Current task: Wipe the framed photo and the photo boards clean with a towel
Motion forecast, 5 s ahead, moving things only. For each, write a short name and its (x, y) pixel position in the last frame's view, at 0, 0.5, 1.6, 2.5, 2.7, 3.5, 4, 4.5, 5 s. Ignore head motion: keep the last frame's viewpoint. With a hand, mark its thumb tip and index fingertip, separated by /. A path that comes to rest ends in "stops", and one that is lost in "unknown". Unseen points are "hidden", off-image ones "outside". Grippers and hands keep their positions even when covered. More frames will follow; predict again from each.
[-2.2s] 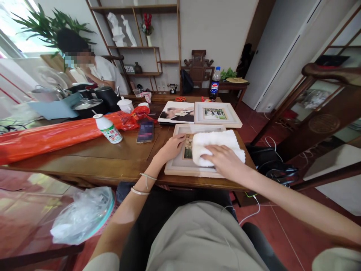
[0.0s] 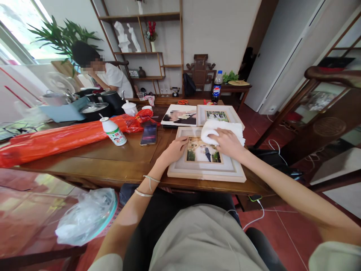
white towel: (223, 133) (223, 167) (221, 168) (220, 157) (218, 168) (212, 162) (216, 134) (201, 162) (241, 165)
right hand: (218, 144)/(208, 136) (221, 178)/(205, 173) (225, 185)/(205, 181) (221, 169)/(203, 164) (221, 185)/(200, 179) (214, 175)/(195, 173) (217, 145)/(204, 142) (192, 173)/(187, 172) (232, 172)/(226, 175)

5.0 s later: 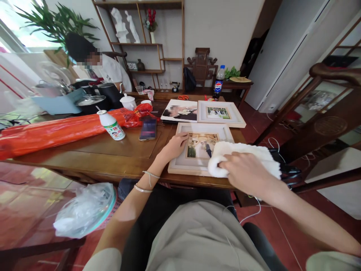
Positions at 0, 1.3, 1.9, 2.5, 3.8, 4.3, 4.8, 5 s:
white towel: (243, 162) (232, 131) (229, 133) (225, 160) (220, 136) (216, 154) (218, 135) (216, 126)
right hand: (233, 169)/(226, 172) (227, 140)/(218, 137) (228, 144)/(216, 134) (230, 175)/(209, 168) (221, 148)/(206, 142) (219, 165)/(202, 164) (222, 146)/(207, 142) (216, 138)/(203, 134)

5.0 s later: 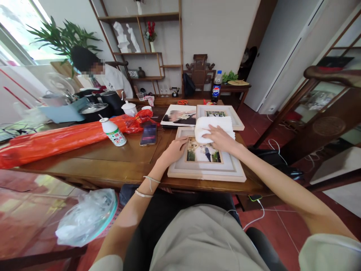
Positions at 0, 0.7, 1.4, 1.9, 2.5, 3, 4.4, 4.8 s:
white towel: (214, 129) (216, 136) (221, 164) (206, 140) (203, 165) (236, 140) (217, 132) (212, 167)
right hand: (215, 141)/(202, 138) (216, 146)/(204, 144) (221, 173)/(208, 177) (198, 150)/(193, 152) (194, 181)/(189, 181) (231, 149)/(222, 147) (216, 142)/(204, 139) (216, 181)/(198, 176)

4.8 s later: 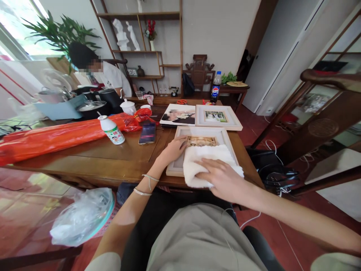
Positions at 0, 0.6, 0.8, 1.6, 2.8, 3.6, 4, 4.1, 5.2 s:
white towel: (211, 166) (226, 140) (229, 165) (217, 159) (202, 127) (200, 162) (218, 163) (232, 164) (217, 153)
right hand: (215, 180)/(196, 175) (227, 149)/(212, 149) (233, 175)/(214, 177) (216, 172)/(203, 172) (201, 136)/(193, 132) (194, 173)/(185, 172) (205, 171)/(201, 173) (223, 171)/(217, 174) (218, 168)/(206, 167)

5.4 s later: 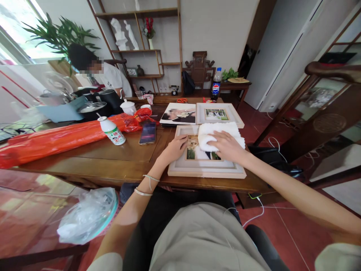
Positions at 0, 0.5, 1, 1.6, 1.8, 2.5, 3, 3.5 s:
white towel: (220, 137) (222, 148) (218, 147) (216, 150) (213, 165) (206, 137) (201, 135) (189, 165)
left hand: (187, 143)/(190, 138) (186, 143)/(190, 138) (187, 143)/(191, 139) (187, 143)/(191, 138) (187, 143)/(190, 138) (183, 141)/(190, 136) (175, 137)/(174, 131) (178, 135)/(176, 132)
right hand: (218, 150)/(206, 144) (220, 160)/(206, 158) (216, 161)/(204, 155) (213, 163)/(201, 160) (210, 181)/(196, 175) (204, 149)/(192, 146) (198, 138)/(187, 133) (196, 178)/(178, 179)

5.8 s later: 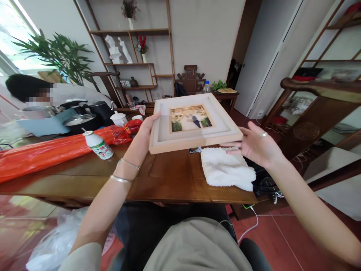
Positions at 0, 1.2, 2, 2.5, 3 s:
wedding photo in a pale wooden frame: (191, 120) (208, 119) stops
left hand: (166, 112)/(171, 115) (190, 126)/(187, 124) (190, 127)/(186, 125) (191, 126)/(187, 125) (197, 136)/(189, 123)
right hand: (243, 125)/(230, 129) (226, 125)/(226, 125) stops

